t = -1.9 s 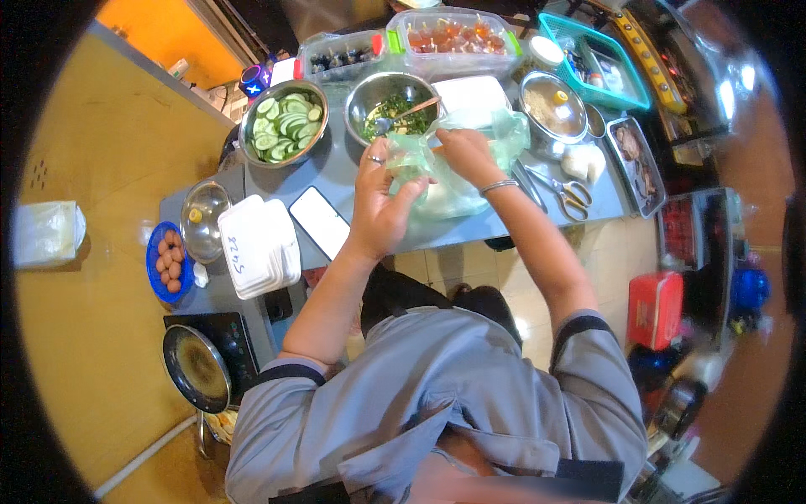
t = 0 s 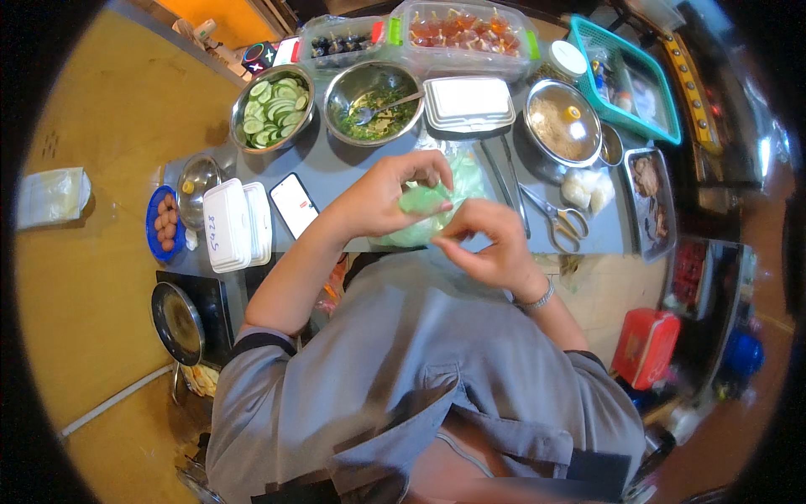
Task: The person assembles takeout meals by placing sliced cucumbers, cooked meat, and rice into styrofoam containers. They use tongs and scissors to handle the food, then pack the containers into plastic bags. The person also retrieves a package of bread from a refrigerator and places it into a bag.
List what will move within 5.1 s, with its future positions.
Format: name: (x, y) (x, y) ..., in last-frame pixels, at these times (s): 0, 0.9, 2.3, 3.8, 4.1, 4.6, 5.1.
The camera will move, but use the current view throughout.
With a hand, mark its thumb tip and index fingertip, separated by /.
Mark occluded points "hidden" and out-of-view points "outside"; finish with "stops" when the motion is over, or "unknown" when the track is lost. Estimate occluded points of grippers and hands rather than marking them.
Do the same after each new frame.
green plastic bag with takeout box: (431, 204) (422, 199) (419, 203) (414, 196) (462, 197) (612, 62) (618, 77)
left hand: (444, 205)/(447, 188) (381, 236)/(370, 242) (432, 199)/(424, 200) (413, 236)/(402, 235) (418, 243)/(411, 232) (450, 272)/(443, 259) (434, 282)/(429, 285)
right hand: (452, 229)/(462, 221) (463, 122)/(470, 146) (445, 209)/(447, 204) (447, 196)/(445, 192) (512, 152)/(514, 148) (632, 56)/(635, 50) (537, 273)/(538, 269)

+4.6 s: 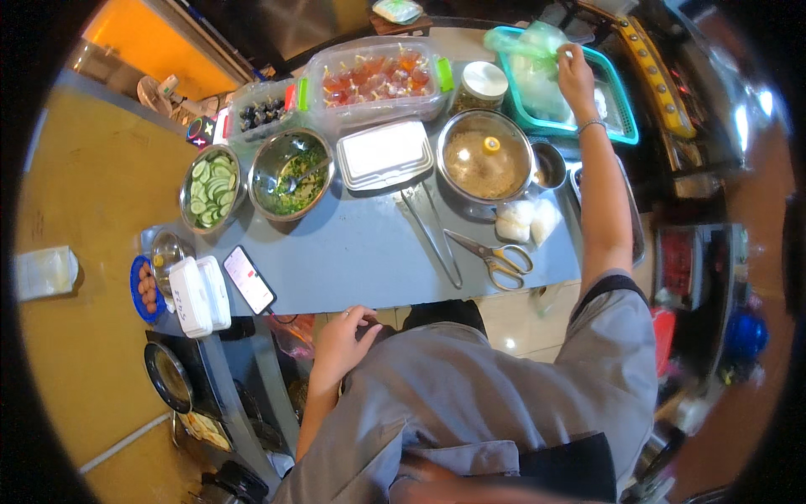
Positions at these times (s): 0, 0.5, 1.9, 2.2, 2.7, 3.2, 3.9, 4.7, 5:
green plastic bag with takeout box: (535, 69) (547, 82) stops
white foam container marked 5428: (189, 297) (189, 297) (191, 297) (212, 296) (316, 316) (374, 260) (378, 279) (406, 273) (406, 273)
plain white foam container: (217, 292) (217, 292) (217, 292) (217, 292) (217, 292) (217, 292) (210, 282) (256, 332) (282, 349)
left hand: (377, 328)/(370, 316) (370, 335)/(367, 338) (189, 306)/(196, 309) (202, 318)/(204, 312) (274, 333)/(304, 287) (392, 284)/(421, 274) (200, 295)/(207, 294) (224, 332)/(251, 303) (234, 323)/(284, 299)
right hand: (561, 56)/(563, 48) (474, 316)/(475, 312) (302, 296)/(302, 291) (222, 258)/(228, 245) (375, 311)/(337, 291) (441, 266)/(440, 263) (406, 291)/(406, 284) (299, 354)/(263, 327) (324, 372)/(286, 345)

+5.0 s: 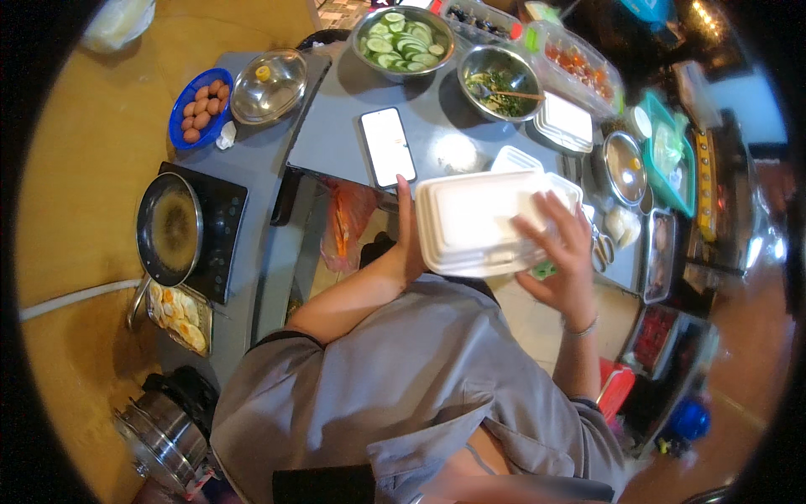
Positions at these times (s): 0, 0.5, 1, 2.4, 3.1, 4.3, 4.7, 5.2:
plain white foam container: (489, 223) (496, 177) (488, 182) stops
metal tongs: (577, 190) (577, 190) (577, 190) (421, 50) (554, 190) (413, 60) (444, 39) (571, 185)
left hand: (392, 175)/(471, 181) (480, 205)/(500, 194) (490, 200)/(487, 193) (362, 135)/(372, 136) (372, 129)/(376, 144) (335, 158)/(342, 168) (347, 150)/(353, 160) (348, 141)/(352, 155)
right hand: (525, 264)/(538, 214) (594, 234)/(592, 229) (592, 242)/(593, 236) (438, 63)/(437, 54) (577, 230)/(578, 215) (436, 69)/(430, 56) (474, 67)/(475, 59) (588, 218)/(592, 203)

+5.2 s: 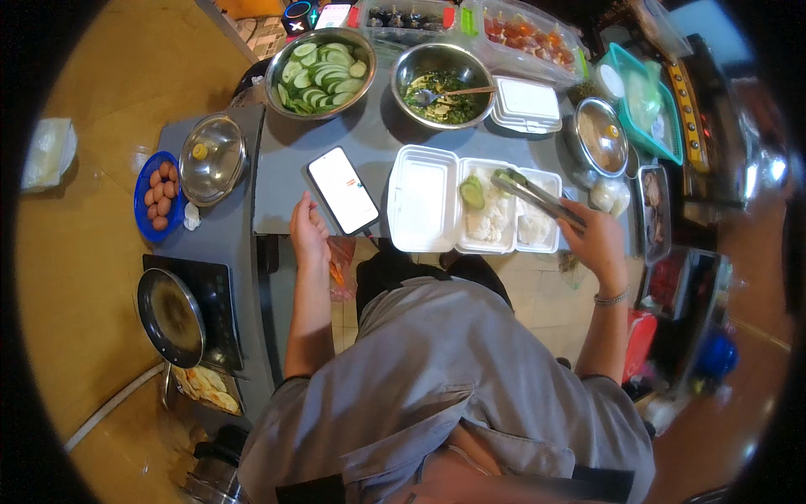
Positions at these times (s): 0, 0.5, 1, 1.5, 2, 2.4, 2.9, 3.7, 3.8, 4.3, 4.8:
metal tongs: (539, 199) (369, 92) (352, 85) (365, 75) (508, 155) (537, 227) (538, 240) (545, 227) (553, 226) (516, 208) (538, 208)
left hand: (302, 197)/(310, 209) (305, 194)/(314, 204) (289, 213)/(299, 219) (297, 200)/(302, 206) (340, 204)/(312, 190) (322, 190)/(303, 191) (328, 175)/(320, 182) (326, 193)/(314, 190) (333, 192)/(319, 191) (527, 263)/(527, 258) (336, 215)/(326, 197)
right hand: (566, 220)/(568, 200) (413, 102)/(397, 87) (388, 65)/(369, 64) (411, 74)/(403, 61) (552, 199)/(551, 180) (562, 260)/(563, 243) (560, 271)/(560, 255) (560, 264)/(567, 245) (562, 266)/(570, 247) (516, 277)/(524, 246) (556, 256)/(555, 232)

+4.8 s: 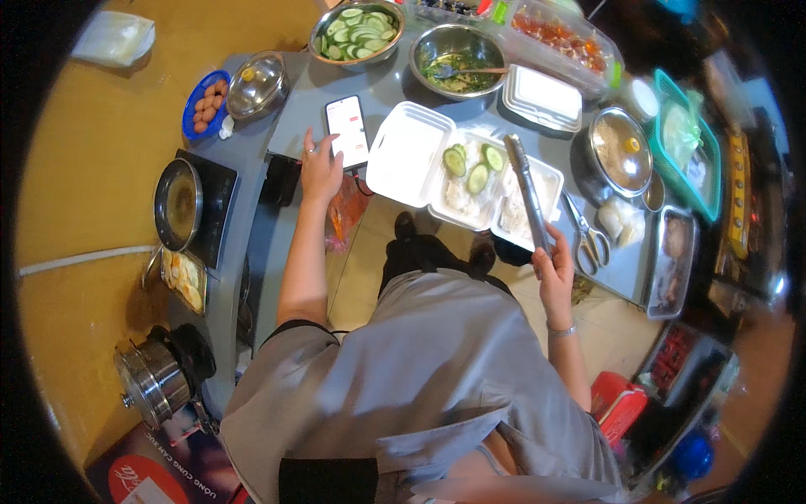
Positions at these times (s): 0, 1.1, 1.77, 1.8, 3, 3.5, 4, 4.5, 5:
metal tongs: (528, 193) (482, 130) (460, 129) (463, 132) (471, 161) (496, 154) (639, 251) (654, 261) (655, 251)
yellow-handled scissors: (587, 238) (587, 238) (587, 238) (587, 238) (587, 238) (590, 233) (592, 277) (642, 344) (627, 322)
left hand: (338, 152)/(335, 134) (433, 209)/(470, 148) (431, 202)/(468, 164) (432, 200)/(466, 163) (387, 155)/(391, 141) (486, 189)/(494, 195) (622, 265)/(613, 262) (645, 265)/(635, 271) (644, 256)/(636, 263)
right hand: (535, 249)/(542, 225) (460, 201)/(465, 185) (447, 200)/(452, 185) (450, 200)/(454, 185) (457, 215)/(461, 199) (585, 255)/(593, 247) (594, 292)/(598, 291) (643, 341)/(631, 350) (636, 315)/(616, 323)

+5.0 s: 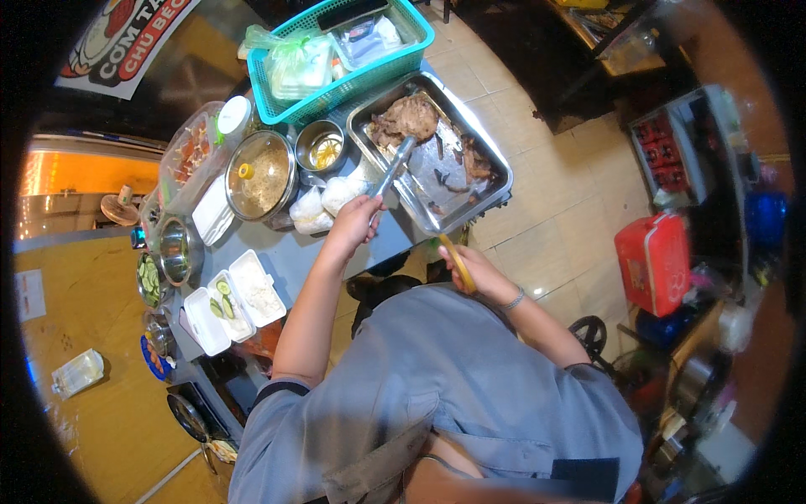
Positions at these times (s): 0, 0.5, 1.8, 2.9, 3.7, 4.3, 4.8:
metal tongs: (392, 173) (401, 168) (355, 178) (332, 194) (284, 321) (344, 244) (375, 134)
yellow-handled scissors: (453, 258) (471, 219) (486, 196) (427, 216) (292, 305) (423, 230) (484, 217)
grilled pork chop: (412, 117) (412, 116) (408, 149) (360, 139) (257, 292) stops
left hand: (378, 197)/(384, 210) (391, 192)/(394, 206) (323, 224)/(336, 232) (319, 244)/(333, 246) (296, 342)/(310, 339) (333, 279)/(339, 282) (367, 155)/(354, 158)
right hand: (444, 247)/(449, 268) (481, 212)/(461, 246) (488, 210)/(489, 226) (441, 236)/(442, 235) (306, 305)/(338, 297) (416, 224)/(433, 243) (483, 217)/(484, 244)

